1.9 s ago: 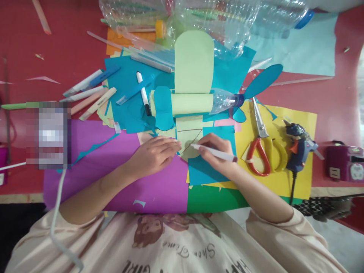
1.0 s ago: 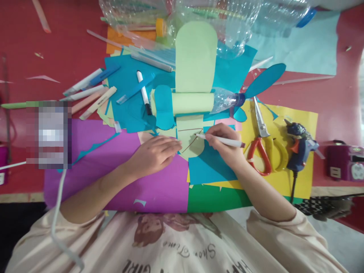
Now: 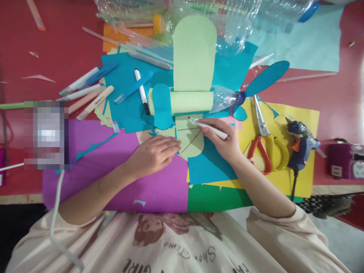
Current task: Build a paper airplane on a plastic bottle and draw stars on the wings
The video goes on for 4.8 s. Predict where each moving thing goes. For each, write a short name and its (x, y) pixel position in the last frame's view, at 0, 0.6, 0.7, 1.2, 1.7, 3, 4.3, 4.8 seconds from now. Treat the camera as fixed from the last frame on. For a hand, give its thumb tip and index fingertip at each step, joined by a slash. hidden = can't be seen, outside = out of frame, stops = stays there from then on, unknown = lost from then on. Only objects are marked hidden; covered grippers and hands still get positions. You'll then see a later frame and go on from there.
white marker with brown tip: (210, 129) (209, 133) (209, 134) (208, 140) (206, 146) (213, 128) (215, 135) (220, 137)
right hand: (202, 129)/(197, 125) (200, 131)/(195, 130) (200, 132)/(194, 131) (199, 136)/(194, 141) (197, 145)/(193, 151) (206, 128)/(205, 125) (208, 135)/(205, 135) (214, 135)/(211, 139)

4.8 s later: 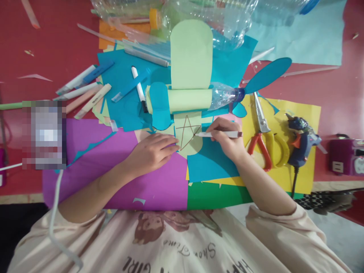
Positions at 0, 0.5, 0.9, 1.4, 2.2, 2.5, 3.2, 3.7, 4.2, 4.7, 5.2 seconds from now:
white marker with brown tip: (219, 134) (222, 137) (221, 139) (227, 133) (198, 138) (197, 138) (203, 141) (211, 143) (218, 144) (222, 143) (220, 130)
right hand: (213, 133)/(210, 137) (215, 134)/(215, 141) (214, 136)/(216, 145) (223, 126)/(216, 132) (191, 138)/(188, 136) (190, 138)/(187, 136) (197, 139)/(194, 142) (206, 139)/(206, 148) (212, 140)/(214, 149) (214, 141)/(219, 150) (230, 116)/(209, 126)

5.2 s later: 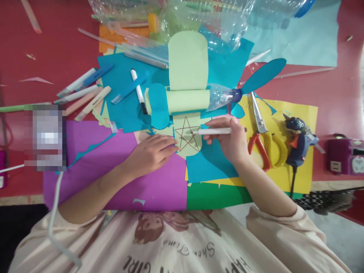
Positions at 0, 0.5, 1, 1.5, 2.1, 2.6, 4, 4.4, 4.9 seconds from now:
white marker with brown tip: (218, 131) (205, 134) (208, 135) (206, 143) (205, 142) (203, 145) (203, 146) (202, 150) (205, 143)
right hand: (228, 117)/(208, 127) (222, 123)/(198, 118) (210, 130)/(196, 133) (197, 145)/(195, 142) (196, 142)/(196, 141) (194, 145)/(194, 143) (194, 147)/(194, 146) (194, 150)/(193, 151) (195, 144)/(196, 144)

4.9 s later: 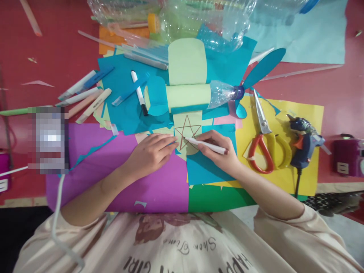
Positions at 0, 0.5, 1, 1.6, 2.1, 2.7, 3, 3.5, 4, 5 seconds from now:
white marker with brown tip: (206, 145) (205, 147) (205, 153) (207, 145) (206, 150) (208, 146) (207, 147) (206, 152) (208, 146) (208, 148)
right hand: (197, 146)/(197, 146) (196, 147)/(196, 147) (195, 153)/(195, 155) (196, 145)/(197, 145) (196, 150)/(196, 152) (198, 145)/(198, 145) (198, 148)/(197, 148) (198, 151)/(197, 153) (199, 146)/(198, 146) (199, 147)/(198, 148)

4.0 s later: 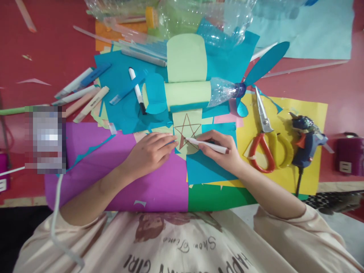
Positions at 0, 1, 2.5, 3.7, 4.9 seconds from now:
white marker with brown tip: (208, 146) (208, 147) (209, 148) (211, 146) (210, 132)
left hand: (171, 149)/(178, 146) (171, 149)/(178, 146) (172, 150)/(178, 146) (171, 149)/(178, 145) (189, 168)/(195, 159)
right hand: (198, 145)/(198, 145) (199, 146)/(198, 147) (200, 147)/(200, 149) (201, 145)/(201, 147) (193, 129)/(195, 129)

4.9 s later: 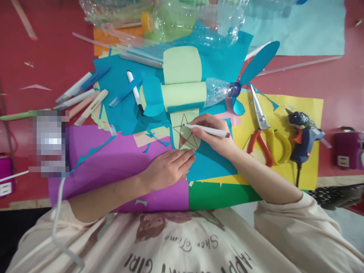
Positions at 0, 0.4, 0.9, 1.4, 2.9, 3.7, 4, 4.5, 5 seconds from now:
white marker with brown tip: (207, 130) (205, 132) (204, 135) (207, 132) (206, 133) (206, 136) (204, 138) (207, 132) (206, 137)
right hand: (190, 129)/(193, 128) (188, 130)/(192, 131) (188, 134)/(190, 136) (190, 129)/(191, 130) (191, 130)/(192, 132) (190, 134)/(191, 137) (189, 137)/(192, 141) (191, 129)/(193, 131) (189, 136)/(193, 140)

